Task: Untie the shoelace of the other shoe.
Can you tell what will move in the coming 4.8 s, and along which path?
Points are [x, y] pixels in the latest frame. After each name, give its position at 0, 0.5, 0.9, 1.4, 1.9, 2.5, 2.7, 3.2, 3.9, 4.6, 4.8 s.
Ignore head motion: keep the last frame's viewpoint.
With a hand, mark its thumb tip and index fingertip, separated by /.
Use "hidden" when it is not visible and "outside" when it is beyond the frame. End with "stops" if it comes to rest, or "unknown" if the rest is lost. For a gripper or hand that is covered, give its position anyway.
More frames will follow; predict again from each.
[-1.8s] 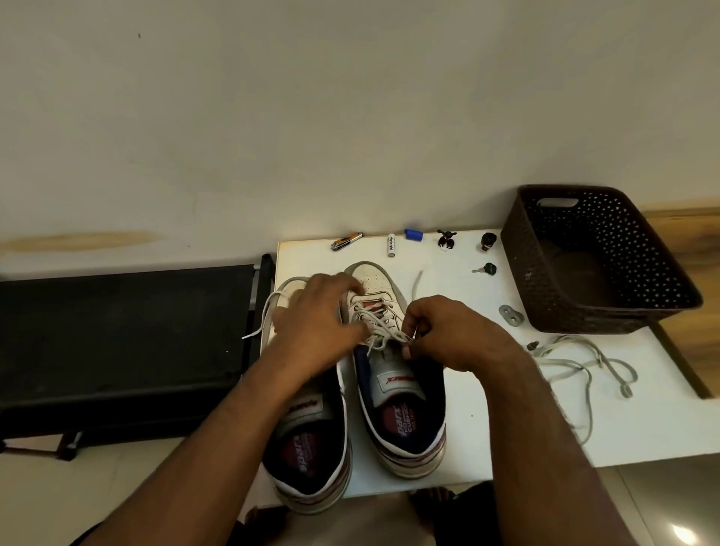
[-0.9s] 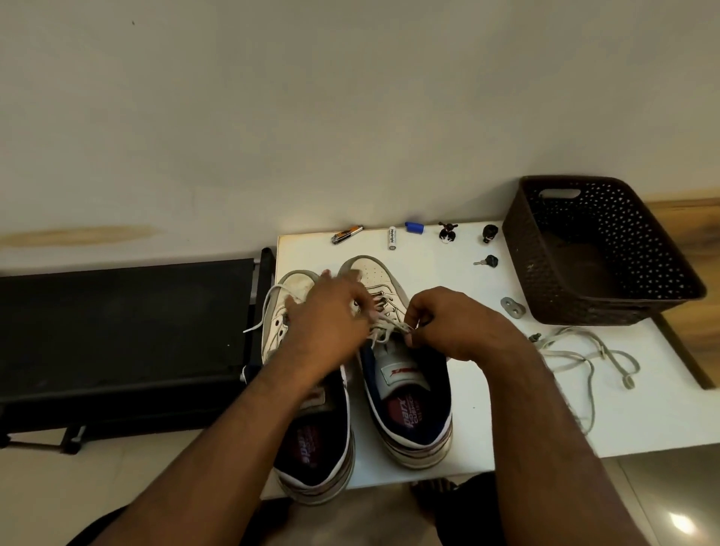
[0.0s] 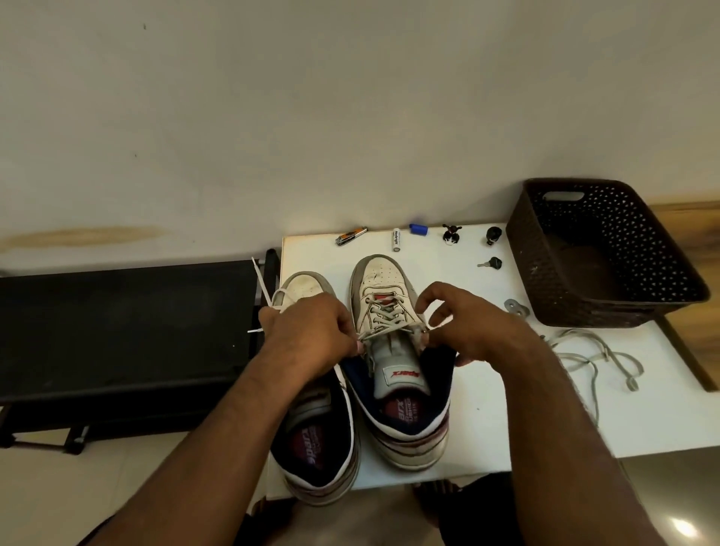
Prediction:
white shoelace: [388, 322] [387, 319] [374, 314] [396, 321] [376, 321] [392, 316] [390, 319] [396, 324] [380, 318] [379, 322] [395, 320]
left hand: [365, 335]/[350, 336] [371, 326]/[353, 336] [374, 324]/[355, 334] [373, 330]/[356, 336] [364, 327]/[356, 332] [380, 318]/[382, 310] [363, 326]/[368, 324] [385, 334]/[389, 318] [353, 281]/[354, 276] [331, 295]/[336, 261] [398, 321]/[398, 312]
right hand: [418, 344]/[414, 313] [402, 310]/[412, 311] [369, 326]/[376, 319] [458, 230]/[457, 253] [376, 343]/[376, 334] [391, 328]/[392, 303] [407, 332]/[406, 328] stops

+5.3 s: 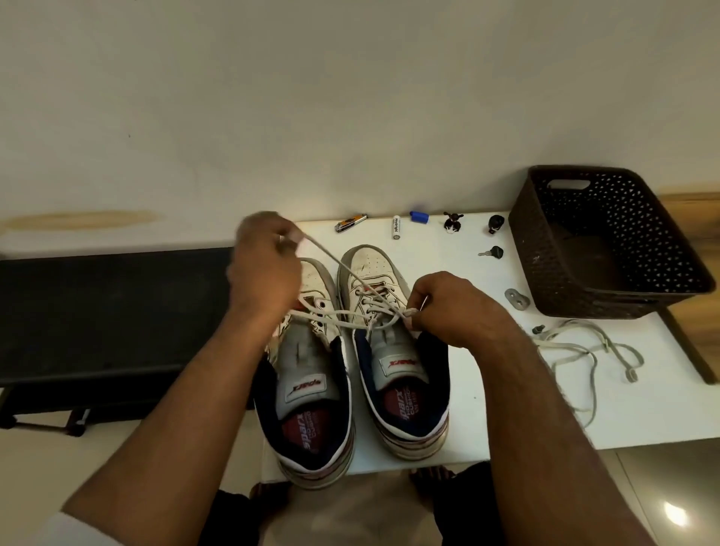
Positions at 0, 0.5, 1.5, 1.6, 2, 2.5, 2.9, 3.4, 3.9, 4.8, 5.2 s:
white and navy sneaker: [395, 352] [395, 353] [388, 352] [387, 353] [388, 353] [389, 352] [385, 352] [396, 357] [409, 369] stops
white shoelace: [370, 305] [381, 297] [387, 307] [369, 305] [370, 302] [398, 300] [376, 302] [393, 312] [393, 318] [396, 316] [377, 311]
left hand: [290, 236]/[304, 232] [400, 317]/[371, 321] [364, 312]/[361, 313] [360, 308]/[360, 313] [360, 306]/[359, 317] [374, 304]/[368, 313] [356, 309]/[356, 310] [364, 322]/[391, 287] [383, 302]/[364, 308] [392, 317]/[398, 288] [328, 262]/[336, 265]
right hand: [403, 322]/[406, 311] [376, 327]/[372, 313] [414, 252]/[423, 222] [372, 305]/[367, 281] [369, 325]/[369, 314] [454, 234]/[492, 212] [383, 320]/[394, 305] [420, 331]/[433, 329] [424, 344]/[433, 338] [415, 340]/[427, 336] [415, 338]/[425, 334]

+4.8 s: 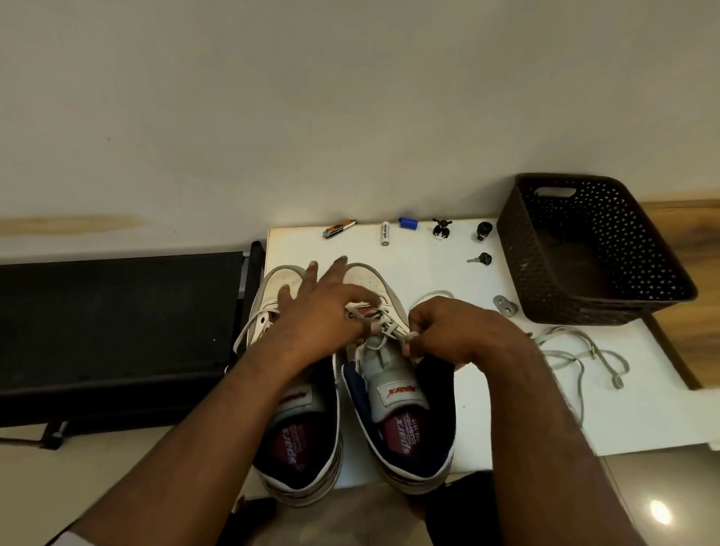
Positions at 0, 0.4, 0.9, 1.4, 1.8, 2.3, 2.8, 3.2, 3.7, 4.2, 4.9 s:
white shoelace: [385, 325] [365, 320] [385, 326] [358, 320] [382, 320] [385, 319] [380, 316] [366, 314] [367, 316] [402, 315] [377, 316]
left hand: [381, 326]/[386, 296] [315, 270]/[323, 273] [378, 334]/[384, 323] [142, 231]/[126, 217] [397, 348]/[374, 340] [359, 347]/[356, 342] [350, 336]/[351, 338] [348, 334]/[353, 337] [354, 338]/[353, 337] [354, 342]/[351, 341] [369, 331]/[372, 329]
right hand: [403, 349]/[416, 345] [403, 347]/[414, 344] [403, 350]/[409, 341] [412, 354]/[421, 348] [382, 346]/[379, 328] [412, 306]/[416, 299] [396, 298]/[405, 296] [366, 335]/[370, 325] [366, 315]/[370, 300] [506, 237]/[502, 232] [382, 335]/[393, 302]

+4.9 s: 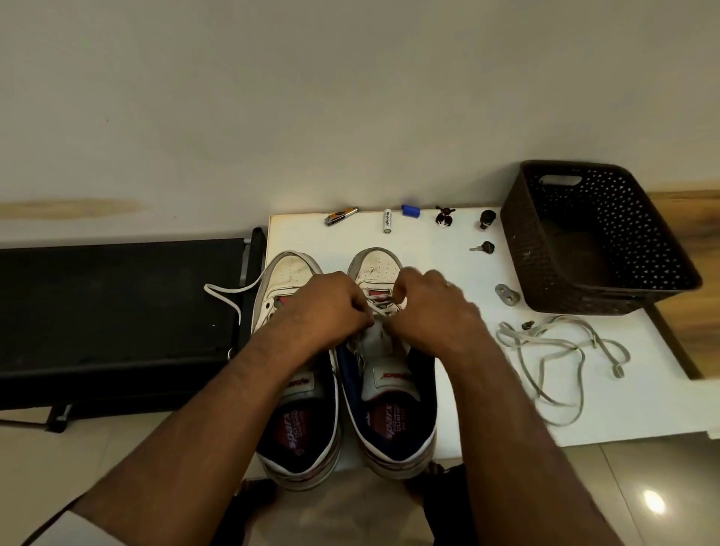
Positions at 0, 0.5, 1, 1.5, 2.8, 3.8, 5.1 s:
left hand: [371, 317]/[374, 315] [353, 335]/[360, 324] [355, 328]/[391, 293] [376, 316]/[352, 313] [369, 290]/[372, 290] [292, 221]/[290, 221] [371, 285]/[358, 289]
right hand: [384, 321]/[396, 289] [411, 328]/[420, 330] [407, 332]/[422, 317] [410, 331]/[407, 304] [410, 338]/[404, 318] [410, 327]/[407, 310] [392, 299]/[385, 295]

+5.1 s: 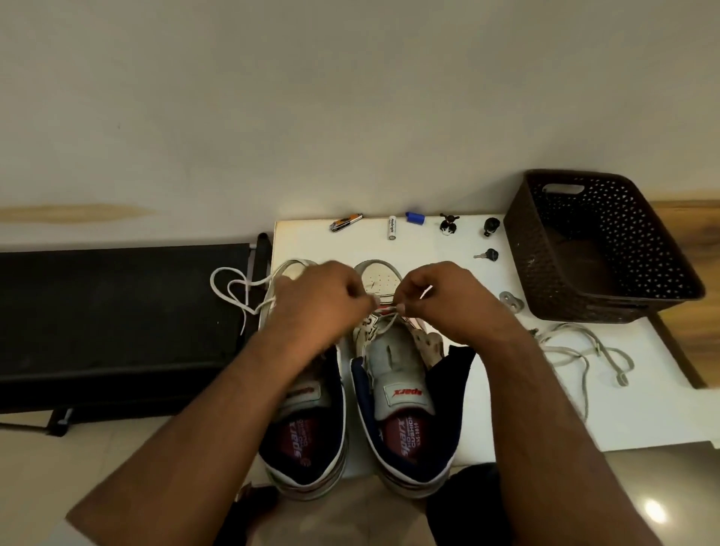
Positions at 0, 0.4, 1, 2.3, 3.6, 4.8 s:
white shoelace: [382, 312] [375, 319] [370, 315] [412, 309] [392, 319] [383, 302]
left hand: [377, 293]/[364, 296] [367, 327]/[357, 337] [362, 334]/[355, 335] [362, 337]/[351, 343] [367, 331]/[397, 294] [387, 342]/[373, 274]
right hand: [398, 306]/[392, 302] [381, 331]/[377, 317] [377, 327]/[373, 313] [526, 214]/[516, 238] [431, 278]/[443, 250] [394, 291]/[393, 292]

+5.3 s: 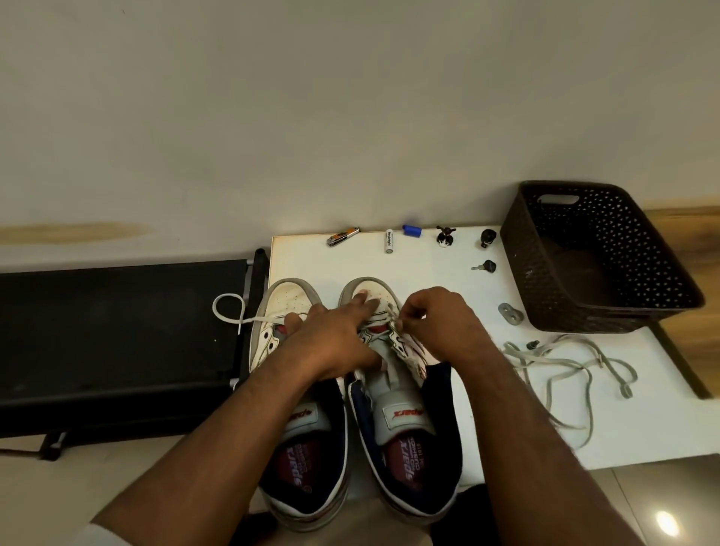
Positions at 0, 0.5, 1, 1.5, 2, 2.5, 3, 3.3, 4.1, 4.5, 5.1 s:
white shoelace: [384, 322] [382, 322] [386, 324] [404, 317] [384, 325] [412, 317] [392, 326] [437, 302] [418, 307] [389, 311] [327, 289]
left hand: [383, 361]/[379, 291] [376, 356]/[381, 295] [371, 358]/[386, 299] [367, 352]/[380, 295] [365, 354]/[380, 295] [365, 355]/[383, 297] [365, 358]/[383, 298] [356, 352]/[385, 296] [358, 347]/[361, 335] [362, 302]/[359, 302] [220, 239]/[219, 243]
right hand: [394, 321]/[399, 325] [397, 318]/[396, 321] [392, 324]/[410, 324] [412, 318]/[436, 300] [404, 322]/[403, 324] [436, 283]/[448, 264] [409, 316]/[414, 320] [524, 234]/[526, 237] [447, 278]/[439, 275] [416, 288]/[425, 276] [390, 354]/[384, 337]

